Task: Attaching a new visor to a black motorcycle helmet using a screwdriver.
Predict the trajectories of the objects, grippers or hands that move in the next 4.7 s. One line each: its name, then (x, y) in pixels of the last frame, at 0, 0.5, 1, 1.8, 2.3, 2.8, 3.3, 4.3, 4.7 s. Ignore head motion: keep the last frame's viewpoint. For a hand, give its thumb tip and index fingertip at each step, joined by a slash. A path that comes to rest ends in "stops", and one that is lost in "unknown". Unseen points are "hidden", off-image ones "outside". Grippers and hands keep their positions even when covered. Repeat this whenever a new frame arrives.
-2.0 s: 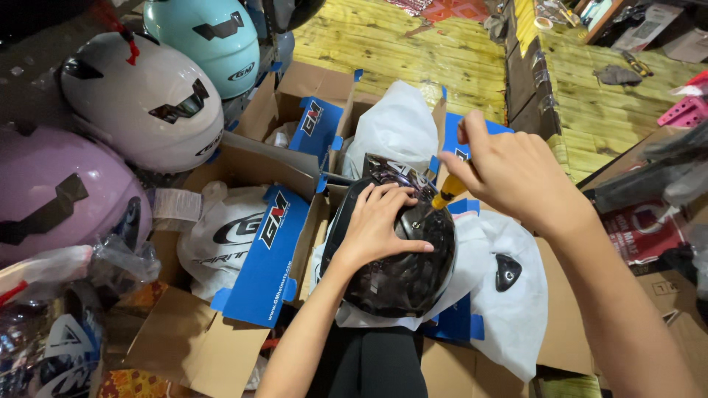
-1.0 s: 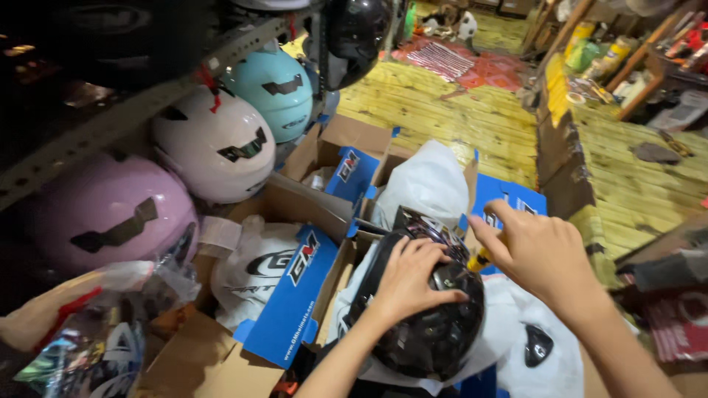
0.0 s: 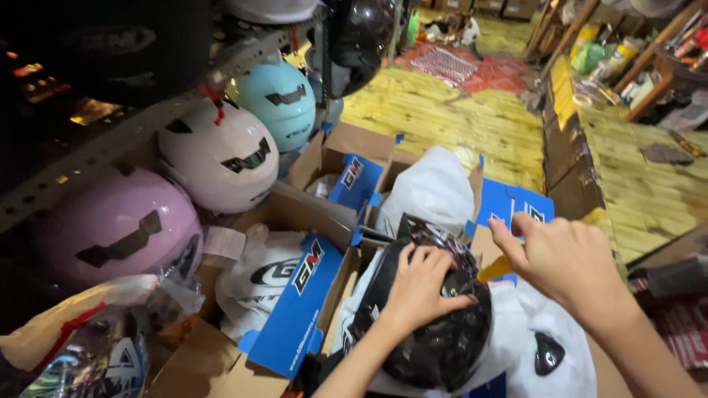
yellow-handled screwdriver: (494, 270) (493, 260) (483, 266) (486, 264) (486, 271) (491, 268) (489, 277) (544, 271) (523, 354)
left hand: (477, 307)/(454, 276) (465, 314)/(458, 295) (461, 320)/(456, 294) (465, 319)/(459, 292) (463, 318)/(456, 295) (462, 318)/(454, 295) (453, 313)/(457, 296) (455, 302)/(453, 301) (457, 298)/(457, 295)
right hand: (496, 236)/(522, 245) (491, 262)/(486, 248) (488, 242)/(479, 218) (507, 280)/(488, 267) (504, 264)/(478, 212) (486, 252)/(512, 233) (488, 256)/(481, 234) (567, 287)/(573, 264) (462, 311)/(459, 286)

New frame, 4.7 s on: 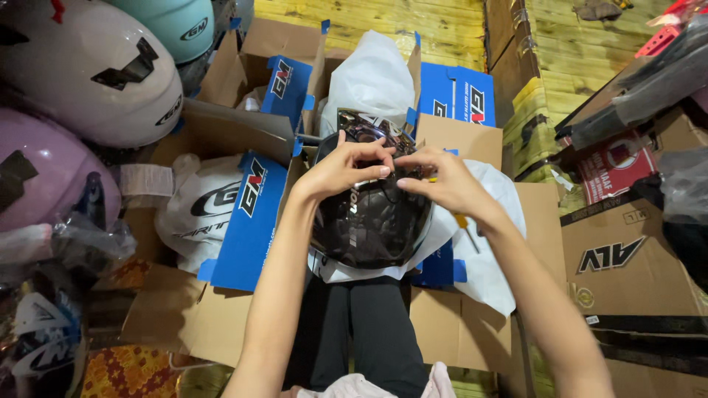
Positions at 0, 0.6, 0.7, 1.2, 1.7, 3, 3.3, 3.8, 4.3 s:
black motorcycle helmet: (371, 205) (373, 204) (372, 201) (372, 200) (371, 197) (367, 195) (363, 196) stops
yellow-handled screwdriver: (459, 218) (454, 221) (487, 223) hidden hidden (458, 201) (430, 164) (448, 154) (529, 130)
tinted helmet visor: (374, 129) (379, 131) (375, 129) (376, 128) (376, 126) (376, 127) (369, 126) (395, 120) (480, 78)
left hand: (393, 179)/(394, 177) (399, 195)/(400, 167) (398, 204)/(397, 166) (404, 216)/(401, 169) (402, 214)/(401, 164) (400, 213)/(399, 162) (397, 214)/(393, 168) (393, 216)/(388, 172) (388, 211)/(379, 171)
right hand: (401, 192)/(396, 169) (416, 184)/(417, 179) (451, 184)/(453, 180) (490, 242)/(493, 242) (493, 246)/(496, 237) (424, 144)/(428, 147) (397, 128)/(404, 131) (434, 125)/(430, 121) (521, 88)/(544, 45)

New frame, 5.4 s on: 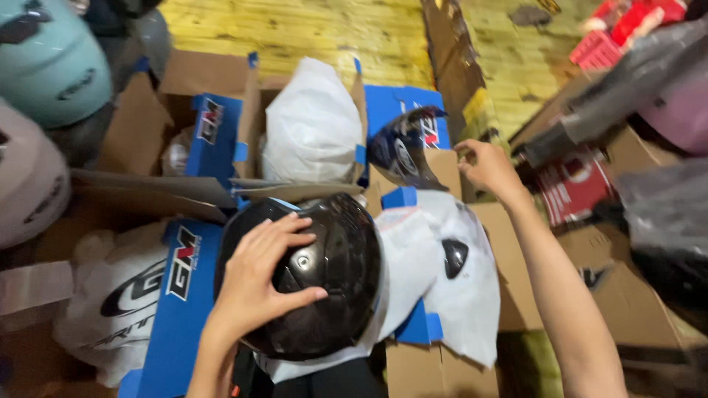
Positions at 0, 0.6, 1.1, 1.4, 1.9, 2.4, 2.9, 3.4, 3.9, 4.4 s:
black motorcycle helmet: (302, 276) (295, 287) (290, 295) (291, 295) (291, 300) (297, 296) (301, 293) (300, 290) stops
yellow-handled screwdriver: (466, 161) (441, 209) (410, 269) (384, 321) (378, 307) (379, 306) (392, 284) (358, 264) (350, 268) (334, 256)
small silver screw: hidden hidden hidden (349, 257) (343, 256) (338, 256) (333, 255) (321, 276) (321, 281) hidden
left hand: (328, 300)/(313, 247) (333, 311)/(316, 255) (343, 316)/(321, 256) (335, 328)/(323, 257) (341, 323)/(325, 252) (345, 319)/(331, 251) (349, 311)/(334, 252) (351, 308)/(338, 251) (351, 309)/(338, 253) (347, 298)/(333, 244)
right hand: (464, 171)/(456, 159) (460, 281)/(467, 276) (456, 280)/(458, 273) (348, 282)/(356, 274) (330, 264)/(334, 245) (333, 262)/(344, 227) (442, 202)/(464, 181) (415, 177)/(436, 165) (399, 180)/(419, 170) (354, 228)/(339, 215)

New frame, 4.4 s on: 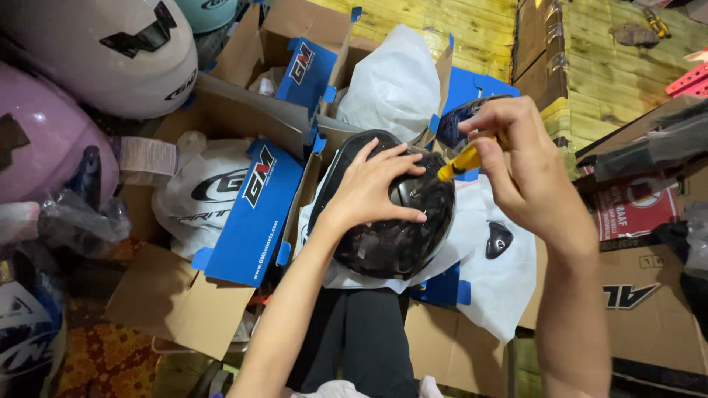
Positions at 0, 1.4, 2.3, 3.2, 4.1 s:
yellow-handled screwdriver: (460, 164) (474, 134) (479, 141) (471, 138) (475, 148)
right hand: (488, 142)/(477, 130) (499, 114)/(483, 76) (476, 113)/(502, 112) (490, 125)/(468, 93) (474, 113)/(508, 129)

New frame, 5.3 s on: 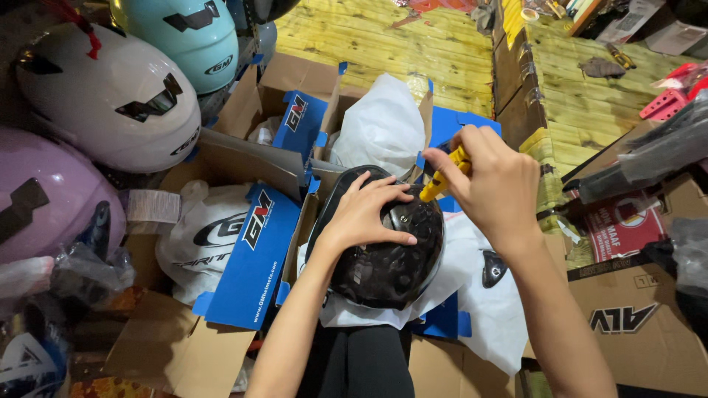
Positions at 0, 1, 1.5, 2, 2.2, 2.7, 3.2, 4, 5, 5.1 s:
black motorcycle helmet: (376, 238) (376, 238) (377, 239) (380, 245) (381, 246) (386, 243) (390, 250) (379, 246) (380, 252) (380, 252)
yellow-handled screwdriver: (440, 181) (436, 180) (434, 181) (455, 206) (457, 212) (487, 284) (436, 343) (446, 307) (509, 288) (502, 308)
left hand: (417, 252)/(412, 208) (415, 252)/(412, 208) (417, 253)/(413, 208) (426, 267)/(418, 217) (415, 268)/(413, 203) (433, 190)/(408, 194) (376, 180)/(356, 208) (299, 213)/(322, 217) (393, 291)/(368, 221) (380, 291)/(353, 224)
right hand: (427, 159)/(452, 156) (432, 180)/(437, 154) (436, 179)/(429, 150) (459, 181)/(482, 180) (462, 196)/(488, 183) (503, 246)/(507, 236) (443, 295)/(433, 310) (432, 286)/(454, 268) (490, 271)/(511, 277) (489, 272)/(511, 278)

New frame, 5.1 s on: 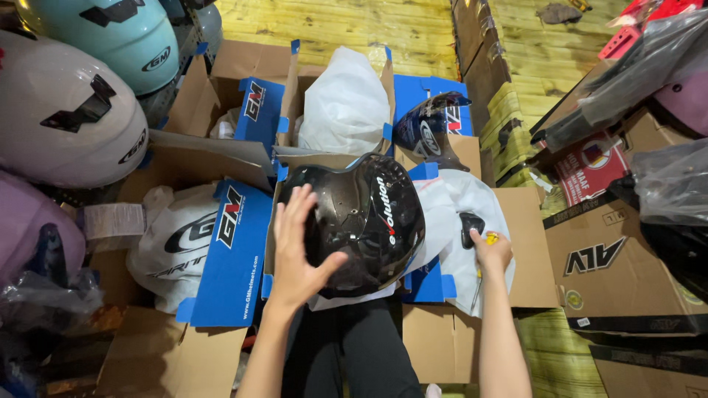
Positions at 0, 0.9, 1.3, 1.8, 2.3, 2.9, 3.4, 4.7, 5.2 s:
black motorcycle helmet: (352, 226) (347, 223) (347, 223) (347, 223) (347, 223) (347, 223) (337, 224) stops
yellow-handled screwdriver: (483, 261) (484, 262) (500, 274) (454, 294) (437, 303) (415, 262) (395, 229) (378, 211) (377, 214)
black triangular side plate: (471, 229) (472, 226) (477, 232) (408, 240) (391, 247) (372, 217) (355, 201) (351, 206) (352, 208)
left hand: (352, 263)/(317, 200) (251, 291)/(258, 274) (300, 294)/(322, 281) (409, 266)/(405, 236) (395, 281)/(394, 260) (343, 245)/(340, 237) (310, 221)/(308, 211) (337, 211)/(340, 202) (359, 217)/(365, 212)
right hand: (467, 229)/(489, 231) (467, 234)/(483, 241) (480, 244)/(490, 250) (426, 267)/(431, 257) (407, 283)/(411, 285) (382, 240)/(389, 223) (360, 224)/(371, 180) (353, 251)/(351, 186) (352, 251)/(350, 188)

